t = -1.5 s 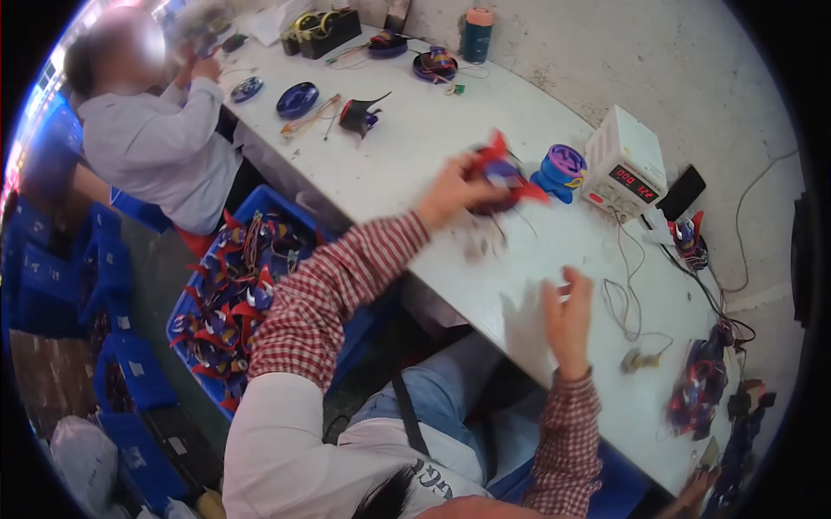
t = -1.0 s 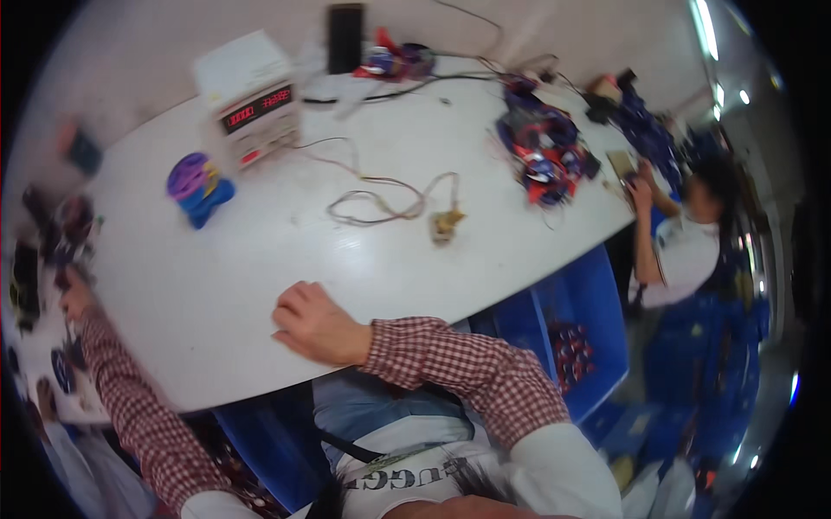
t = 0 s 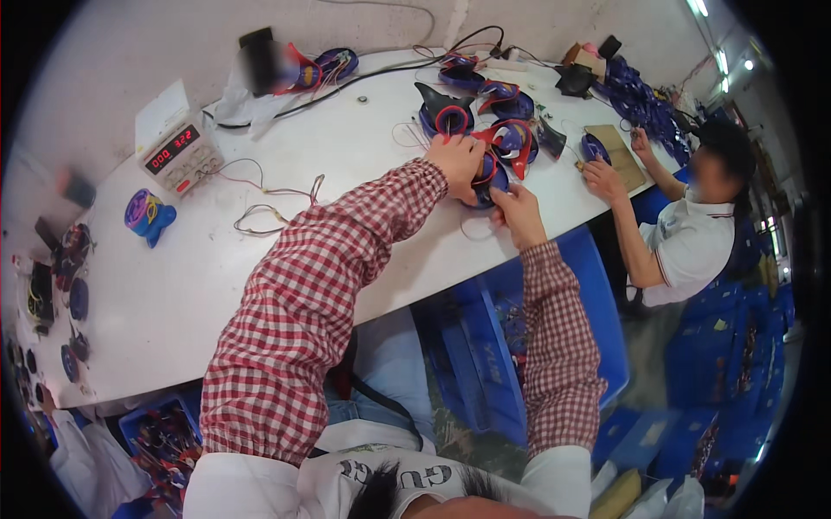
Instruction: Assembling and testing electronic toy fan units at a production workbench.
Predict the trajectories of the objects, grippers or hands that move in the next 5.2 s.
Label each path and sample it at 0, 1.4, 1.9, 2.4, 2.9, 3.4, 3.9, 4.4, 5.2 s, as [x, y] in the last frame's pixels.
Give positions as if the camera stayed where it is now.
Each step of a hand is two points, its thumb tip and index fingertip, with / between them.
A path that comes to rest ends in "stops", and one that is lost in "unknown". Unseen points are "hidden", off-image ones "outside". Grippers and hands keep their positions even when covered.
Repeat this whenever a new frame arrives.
purple horned toy head with red collar: [478, 158] [157, 303] stops
round blue toy base: [491, 186] [302, 271] [292, 269] [290, 271] [285, 281] [269, 295] stops
wired battery test plug: [328, 228] [328, 228] [328, 228] [276, 265] [271, 294] [260, 294] stops
wire harness with small circuit boards: hidden [201, 379] [164, 368] [164, 368] [164, 368] [164, 368] [201, 367] [190, 366] [202, 341]
left hand: [471, 193]/[482, 144] [160, 311]/[158, 288] [173, 304]/[167, 278] [258, 267]/[250, 254] [257, 283]/[254, 267] [218, 357]/[216, 352] [240, 394]/[249, 389] [210, 391]/[211, 384] [187, 344]/[182, 341]
right hand: [495, 193]/[498, 190] [318, 274]/[314, 259] [348, 227]/[368, 191] [270, 262]/[278, 249] [269, 295]/[271, 285] [270, 298]/[273, 278] [245, 395]/[237, 383] [232, 382]/[232, 379] [221, 337]/[223, 345]

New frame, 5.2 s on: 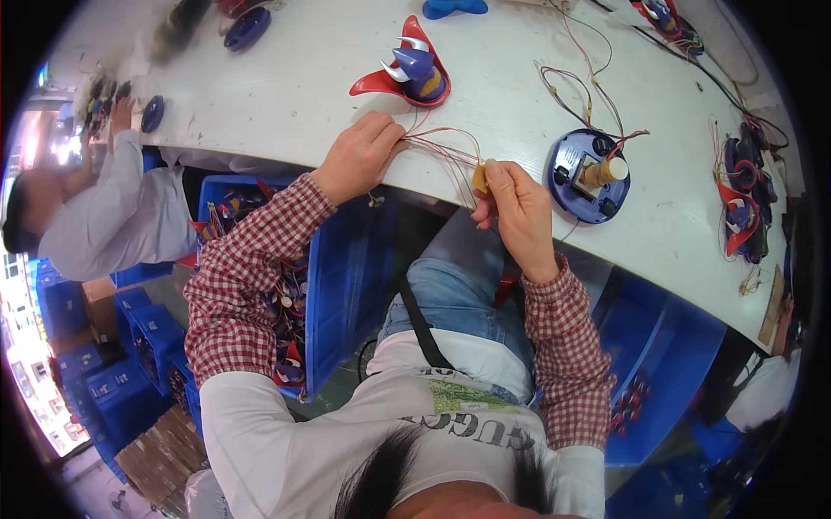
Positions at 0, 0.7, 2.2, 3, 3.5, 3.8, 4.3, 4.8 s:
wire harness with small circuit boards: [444, 153] [444, 157] [430, 158] [427, 182] [430, 171] [431, 172] [443, 141] [443, 141]
left hand: [406, 143]/[402, 136] [399, 145]/[398, 137] [396, 228]/[399, 218] [453, 209]/[459, 217] [456, 210]/[459, 217] [457, 209]/[460, 218] [476, 162]/[478, 153] [575, 214]/[587, 123]
right hand: [492, 170]/[475, 178] [482, 175]/[470, 182] [484, 172]/[473, 178] [466, 208]/[469, 206] [474, 225]/[473, 213] [475, 226]/[473, 214] [545, 228]/[563, 194] [582, 176]/[597, 160]

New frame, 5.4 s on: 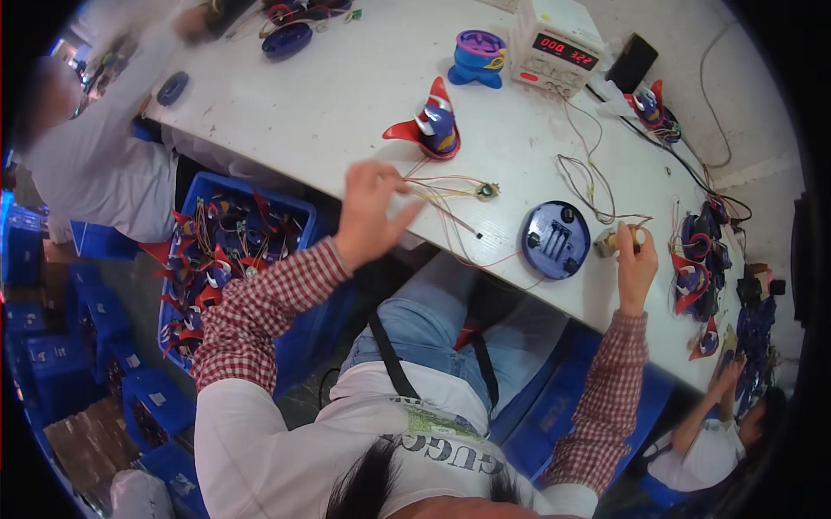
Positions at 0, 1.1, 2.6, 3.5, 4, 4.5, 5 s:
purple horned toy head with red collar: [434, 127] [518, 175] [212, 58] stops
wire harness with small circuit boards: [448, 195] [555, 244] hidden hidden hidden hidden hidden
purple horned toy head with red collar: [689, 279] [689, 279] [689, 279] [656, 304] [601, 310] [444, 261] [392, 134]
round blue toy base: hidden hidden [681, 304] [650, 320] [660, 328] [654, 297] [561, 244]
left hand: [427, 212]/[412, 190] [514, 201]/[527, 160] [262, 96]/[247, 84] [648, 324]/[662, 281] [583, 342]/[623, 289] [436, 297]/[475, 232] [371, 146]/[404, 110]
right hand: [624, 230]/[635, 225] [570, 226]/[573, 228] [693, 305]/[690, 310] [656, 336]/[653, 336] [667, 351]/[663, 351] [664, 319]/[661, 322] [580, 275]/[570, 275]

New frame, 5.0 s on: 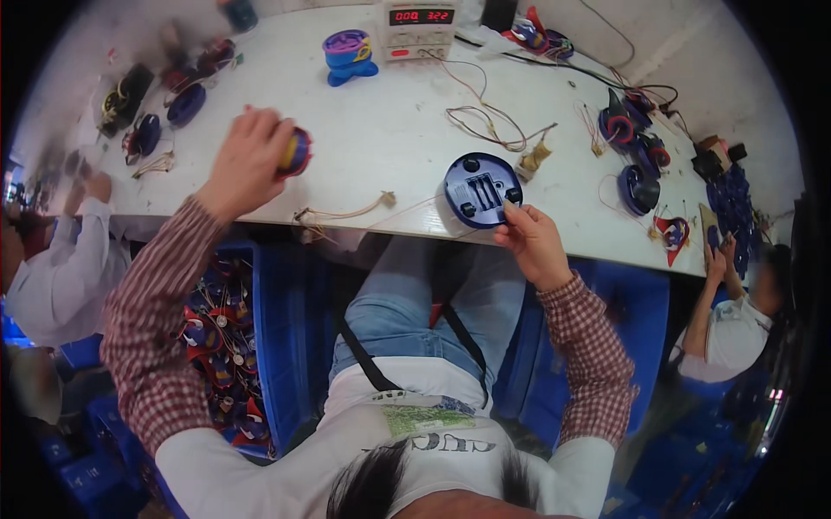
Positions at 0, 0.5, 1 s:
wired battery test plug: [534, 158] [534, 158] [498, 165]
purple horned toy head with red collar: [291, 151] [335, 127] [326, 128]
left hand: [276, 167]/[290, 126] [324, 137]/[353, 113] [452, 163]/[444, 150]
right hand: [510, 210]/[502, 214] [538, 184]/[548, 169] [499, 165]/[502, 152]

